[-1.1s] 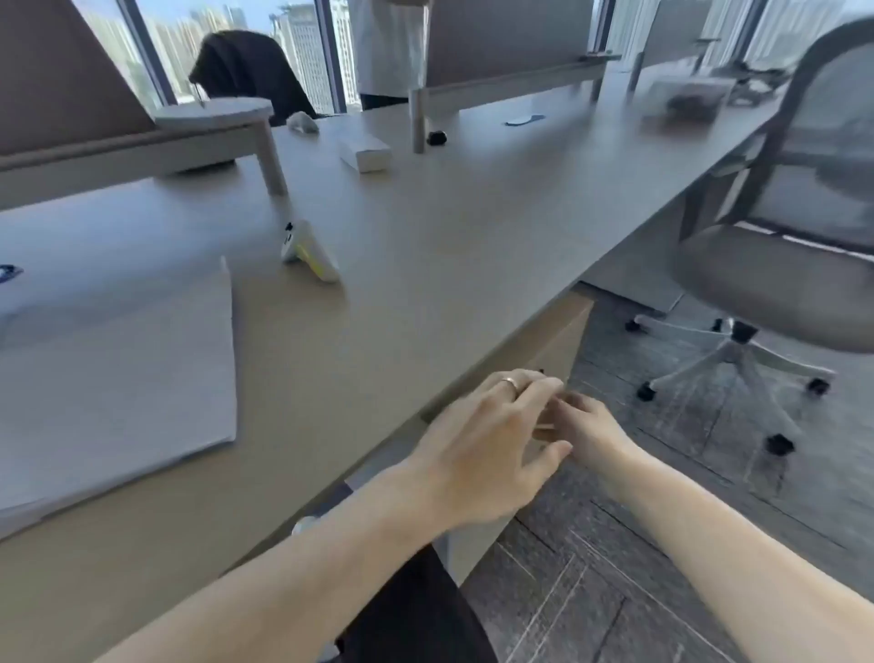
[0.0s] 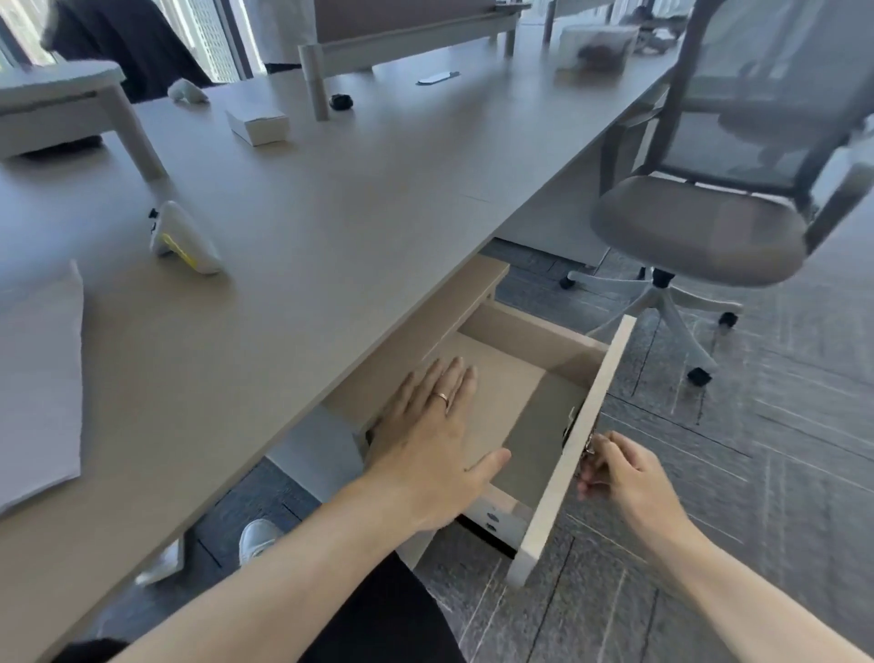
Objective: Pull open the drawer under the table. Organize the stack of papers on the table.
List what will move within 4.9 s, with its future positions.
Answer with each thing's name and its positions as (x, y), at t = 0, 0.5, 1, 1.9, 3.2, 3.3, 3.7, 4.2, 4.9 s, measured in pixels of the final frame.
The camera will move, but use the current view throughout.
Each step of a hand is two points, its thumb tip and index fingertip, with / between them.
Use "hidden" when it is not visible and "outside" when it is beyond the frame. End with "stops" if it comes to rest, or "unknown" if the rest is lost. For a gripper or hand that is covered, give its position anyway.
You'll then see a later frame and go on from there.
light wooden drawer: (512, 424) (562, 457) (573, 469) stops
stack of white papers: (34, 390) (34, 390) (34, 390) outside hidden hidden hidden hidden hidden
left hand: (508, 439)/(473, 353) (579, 495)/(548, 391) (83, 374)/(19, 291) outside unknown
right hand: (599, 440)/(587, 459) (728, 513)/(710, 535) unknown

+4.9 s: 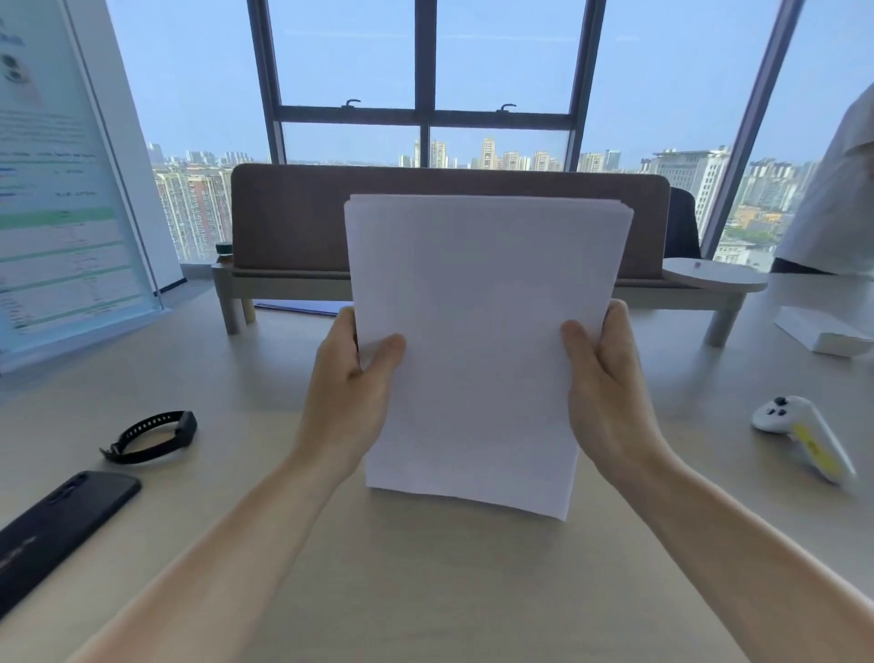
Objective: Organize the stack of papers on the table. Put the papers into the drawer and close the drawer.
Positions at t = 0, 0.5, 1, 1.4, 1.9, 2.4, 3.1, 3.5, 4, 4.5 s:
stack of white papers: (481, 353) (577, 335) hidden hidden outside outside outside outside hidden hidden
left hand: (393, 342)/(403, 311) (471, 367)/(488, 333) outside outside outside outside outside outside outside outside
right hand: (575, 323)/(572, 329) (667, 389)/(660, 380) outside unknown

